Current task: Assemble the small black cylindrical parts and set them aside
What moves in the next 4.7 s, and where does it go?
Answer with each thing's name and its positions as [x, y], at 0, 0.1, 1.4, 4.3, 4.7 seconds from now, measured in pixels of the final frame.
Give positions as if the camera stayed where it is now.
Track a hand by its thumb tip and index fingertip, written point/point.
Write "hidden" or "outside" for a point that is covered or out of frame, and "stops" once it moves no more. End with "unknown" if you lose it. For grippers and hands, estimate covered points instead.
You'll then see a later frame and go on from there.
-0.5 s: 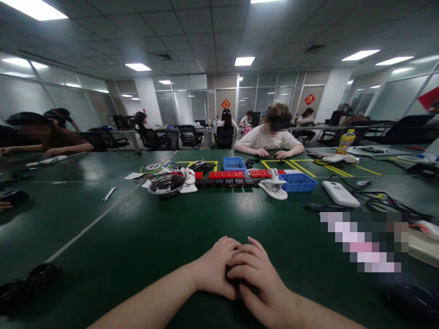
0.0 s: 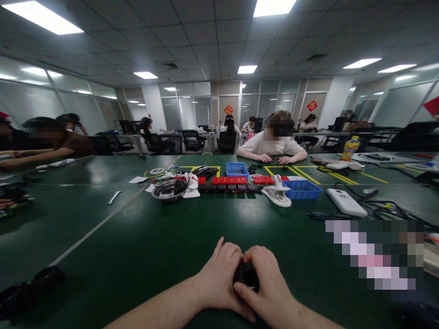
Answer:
black threaded cylindrical part: [246, 278] [245, 277] [247, 278] [249, 288] [243, 281]
left hand: [253, 320]/[248, 264] [253, 317]/[245, 267] [257, 322]/[249, 261] [238, 267]/[237, 234] [250, 317]/[248, 272]
right hand: [236, 280]/[245, 267] [236, 278]/[246, 270] [241, 272]/[246, 260] [250, 269]/[248, 256] [231, 292]/[244, 271]

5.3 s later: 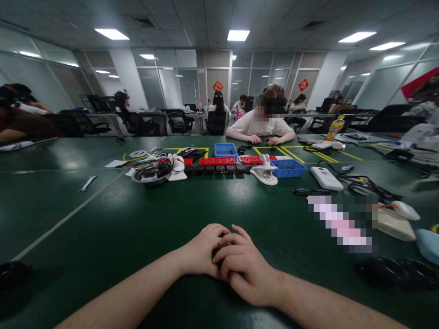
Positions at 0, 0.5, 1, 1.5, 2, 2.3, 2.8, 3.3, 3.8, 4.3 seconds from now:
black threaded cylindrical part: [219, 259] [229, 257] [225, 262] [222, 262] [225, 260] [224, 252] [217, 225] [220, 229] [232, 250] outside
black ring nut: [231, 253] [231, 253] [231, 260] [232, 259] [232, 257] [239, 249] [243, 224] stops
left hand: [228, 279]/[235, 248] [234, 278]/[235, 247] [228, 280]/[239, 255] [230, 289]/[240, 253] [229, 282]/[236, 255] [230, 269]/[234, 247] [222, 234]/[222, 218] [227, 244]/[218, 214] [229, 271]/[220, 207] [233, 275]/[228, 214]
right hand: [236, 275]/[226, 286] [216, 269]/[226, 248] [232, 272]/[219, 268] [238, 280]/[226, 293] [219, 268]/[224, 255] [235, 251]/[228, 234] [240, 224]/[241, 218] [238, 227]/[234, 211] [232, 252]/[223, 249] outside/[412, 314]

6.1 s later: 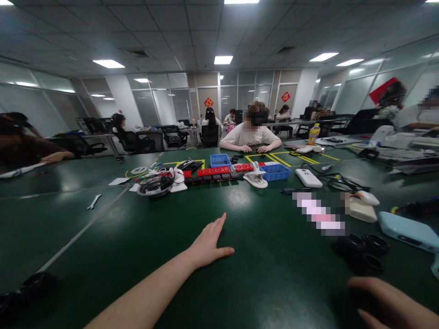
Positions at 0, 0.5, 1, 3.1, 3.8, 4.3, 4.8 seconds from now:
black cylindrical fitting with nut: [8, 305] [8, 305] [8, 305] [121, 307] [229, 240] stops
left hand: [233, 252]/[225, 214] [232, 250]/[225, 213] [233, 249]/[226, 214] [130, 310]/[139, 290] [228, 252]/[230, 209] [227, 251]/[224, 226] [228, 255]/[229, 236]

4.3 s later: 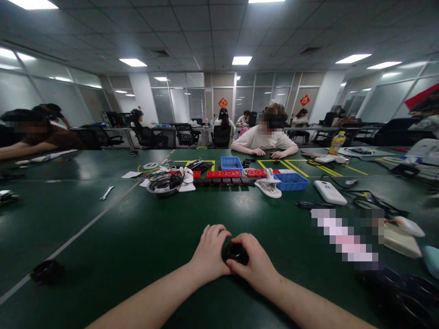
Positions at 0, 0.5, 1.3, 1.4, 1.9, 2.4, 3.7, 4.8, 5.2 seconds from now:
black cylindrical fitting with nut: [235, 252] [232, 250] [236, 258] [237, 259] [235, 260] [232, 264] [228, 264] [229, 261] [235, 264]
left hand: [234, 267]/[233, 238] [235, 272]/[238, 250] [241, 292]/[240, 242] [245, 292]/[238, 244] [240, 280]/[240, 254] [237, 289]/[244, 245] [236, 293]/[246, 260] [237, 287]/[244, 258] [243, 296]/[244, 249]
right hand: [233, 261]/[233, 245] [240, 264]/[228, 247] [234, 269]/[233, 244] [231, 267]/[233, 244] [236, 265]/[231, 253] [236, 277]/[229, 262] [242, 288]/[229, 294] [245, 278]/[234, 286] [238, 275]/[231, 255]

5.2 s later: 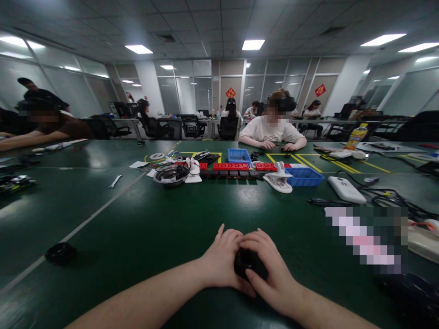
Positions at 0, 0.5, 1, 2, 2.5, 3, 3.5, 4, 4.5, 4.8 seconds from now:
black cylindrical fitting with nut: [248, 262] [244, 254] [238, 253] [245, 256] [243, 257] [245, 258] [246, 258] [246, 265] [248, 261] [245, 263]
left hand: [251, 291]/[252, 244] [247, 271]/[244, 247] [246, 276]/[250, 244] [245, 273]/[246, 252] [247, 274]/[249, 253] [252, 287]/[252, 248] [247, 273]/[246, 252] [251, 286]/[256, 247] [252, 282]/[246, 256] [245, 281]/[251, 257]
right hand: [247, 271]/[240, 251] [245, 257]/[240, 243] [254, 270]/[240, 268] [254, 265]/[240, 256] outside [259, 264]/[255, 246] [249, 264]/[239, 252] [252, 276]/[238, 262] [243, 264]/[247, 253] [251, 270]/[238, 259]

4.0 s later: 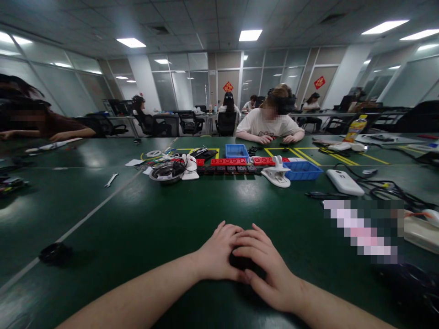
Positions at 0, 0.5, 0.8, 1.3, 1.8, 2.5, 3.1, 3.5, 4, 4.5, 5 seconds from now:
left hand: [248, 280]/[252, 242] [249, 277]/[243, 251] [242, 276]/[248, 252] [244, 282]/[251, 242] [249, 281]/[246, 250] [242, 280]/[251, 253] [250, 284]/[244, 251] [241, 284]/[248, 260] [247, 291]/[256, 246] [247, 280]/[243, 255] [243, 283]/[251, 256]
right hand: [248, 271]/[233, 257] [239, 259]/[243, 249] [247, 265]/[234, 254] [244, 278]/[232, 257] [236, 262]/[243, 249] [253, 285]/[240, 296] [237, 264]/[242, 251] [252, 276]/[236, 272] [247, 283]/[233, 264] [237, 266]/[242, 256] [253, 277]/[241, 285]

